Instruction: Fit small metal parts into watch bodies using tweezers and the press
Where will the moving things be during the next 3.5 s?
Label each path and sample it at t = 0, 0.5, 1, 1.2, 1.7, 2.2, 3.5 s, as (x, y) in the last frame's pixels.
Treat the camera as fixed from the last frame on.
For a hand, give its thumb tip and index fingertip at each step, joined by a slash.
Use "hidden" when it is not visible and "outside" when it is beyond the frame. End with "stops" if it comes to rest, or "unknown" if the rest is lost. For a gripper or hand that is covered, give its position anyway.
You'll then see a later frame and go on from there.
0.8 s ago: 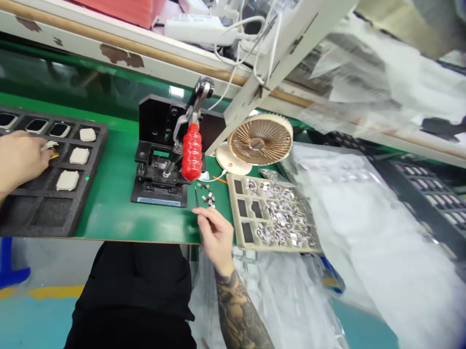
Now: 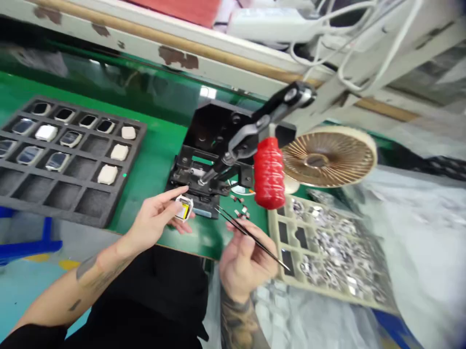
black tweezers: (252, 238) (226, 235) (227, 228) (227, 234) (230, 230) (313, 172) (229, 229)
silver watch body: (183, 208) (190, 215) (190, 217) (188, 213) (188, 210) (186, 214) (188, 219)
left hand: (183, 202)/(188, 192) (195, 218)/(197, 205) (195, 222)/(197, 205) (193, 217)/(194, 200) (187, 205)/(191, 198) (190, 215)/(190, 208) (194, 225)/(190, 218)
right hand: (246, 234)/(248, 229) (214, 229)/(215, 224) (215, 224)/(214, 220) (222, 230)/(220, 226) (226, 228)/(223, 224) (303, 177)/(298, 178) (350, 279)/(343, 271)

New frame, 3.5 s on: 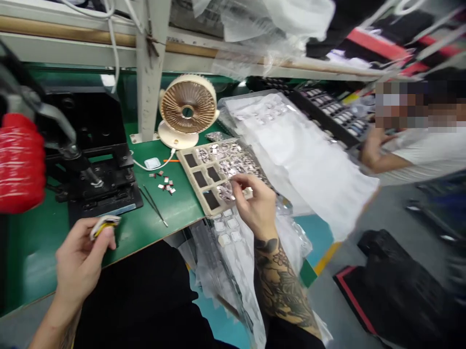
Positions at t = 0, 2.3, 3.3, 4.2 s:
silver watch body: (106, 226) (109, 228) (97, 228) (66, 243)
left hand: (114, 227)/(110, 222) (121, 233)/(109, 213) (101, 232)/(106, 218) (89, 241)/(80, 230)

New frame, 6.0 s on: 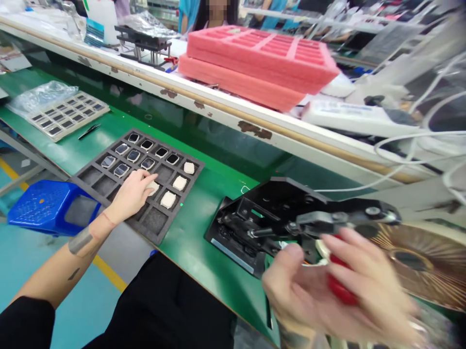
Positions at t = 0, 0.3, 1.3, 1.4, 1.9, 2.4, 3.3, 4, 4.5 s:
black tweezers: (269, 312) (269, 312) (269, 309) (269, 303) (275, 306) outside (269, 289) stops
press lever with red handle: (344, 274) (330, 263) stops
silver watch body: (173, 158) (173, 158) (229, 262) (230, 262) (230, 261) (227, 258) (230, 265) (234, 276) (228, 273)
small metal part: hidden hidden hidden hidden hidden hidden hidden outside (241, 276)
left hand: (151, 186)/(157, 178) (175, 161)/(171, 158) (237, 267)/(239, 253) (234, 268)/(237, 252) (235, 268)/(237, 251) (232, 257)/(231, 244) (237, 275)/(237, 248) (238, 283)/(238, 280) (240, 281)/(237, 283)
right hand: (278, 229)/(323, 237) (299, 280)/(359, 293) (250, 286)/(254, 279) (249, 285)/(252, 279) (262, 293)/(262, 288) (357, 338)/(337, 336) outside (323, 345)/(329, 336) (247, 280)/(241, 272)

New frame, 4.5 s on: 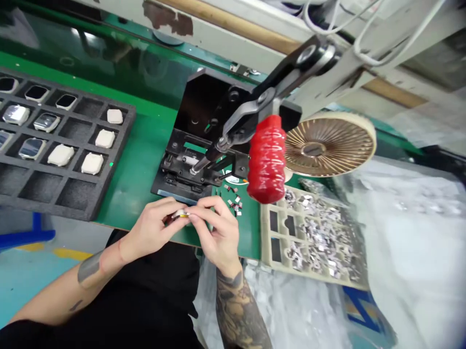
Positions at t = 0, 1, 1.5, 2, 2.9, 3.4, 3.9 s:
press lever with red handle: (267, 160) (267, 160) (267, 160) (267, 160) (267, 160) (282, 113) hidden
silver watch body: (178, 214) (172, 212) (175, 209) (178, 207) (173, 205) (172, 195) (166, 203)
left hand: (190, 217)/(189, 219) (174, 214)/(170, 213) unknown
right hand: (194, 213)/(186, 209) (174, 228)/(179, 204) (244, 284)/(241, 268) (288, 309)/(283, 292) (182, 213)/(186, 194) unknown

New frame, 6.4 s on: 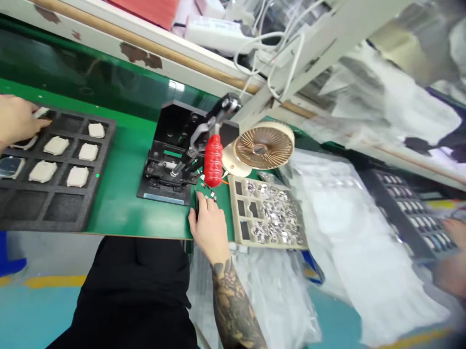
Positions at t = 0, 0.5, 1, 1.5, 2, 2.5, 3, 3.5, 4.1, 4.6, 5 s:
black tweezers: (197, 204) (232, 238) (199, 217) (194, 217) (188, 221) (193, 218) (211, 218) (202, 212) (195, 208) stops
silver watch body: (48, 122) (56, 130) (155, 200) (158, 202) (158, 203) (154, 201) (152, 198) (151, 204) (155, 207) stops
right hand: (196, 208)/(197, 193) (217, 226)/(213, 222) (193, 212)/(189, 206) (184, 214)/(182, 208) (177, 216)/(174, 210) (189, 214)/(183, 210) (217, 215)/(208, 219) (225, 192)/(221, 186) (256, 219)/(250, 216) (266, 232)/(264, 232) (274, 228)/(263, 220)

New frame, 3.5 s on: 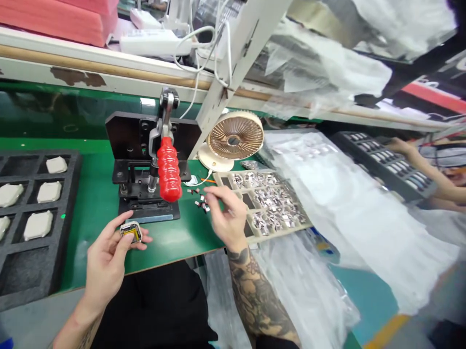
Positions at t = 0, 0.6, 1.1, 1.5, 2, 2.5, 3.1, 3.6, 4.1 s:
silver watch body: (131, 232) (136, 233) (137, 232) (138, 232) (137, 229) (132, 232) (144, 234) (131, 230) (117, 225)
small metal part: hidden hidden (264, 220) (262, 213) (268, 214) (179, 223) (152, 231) hidden hidden
left hand: (134, 227)/(132, 211) (141, 233)/(141, 228) unknown
right hand: (209, 194)/(203, 189) (251, 213)/(244, 211) (265, 223)/(263, 224) (271, 217)/(258, 212) (277, 219)/(268, 214) (179, 228)/(177, 213) (161, 231)/(152, 233) unknown

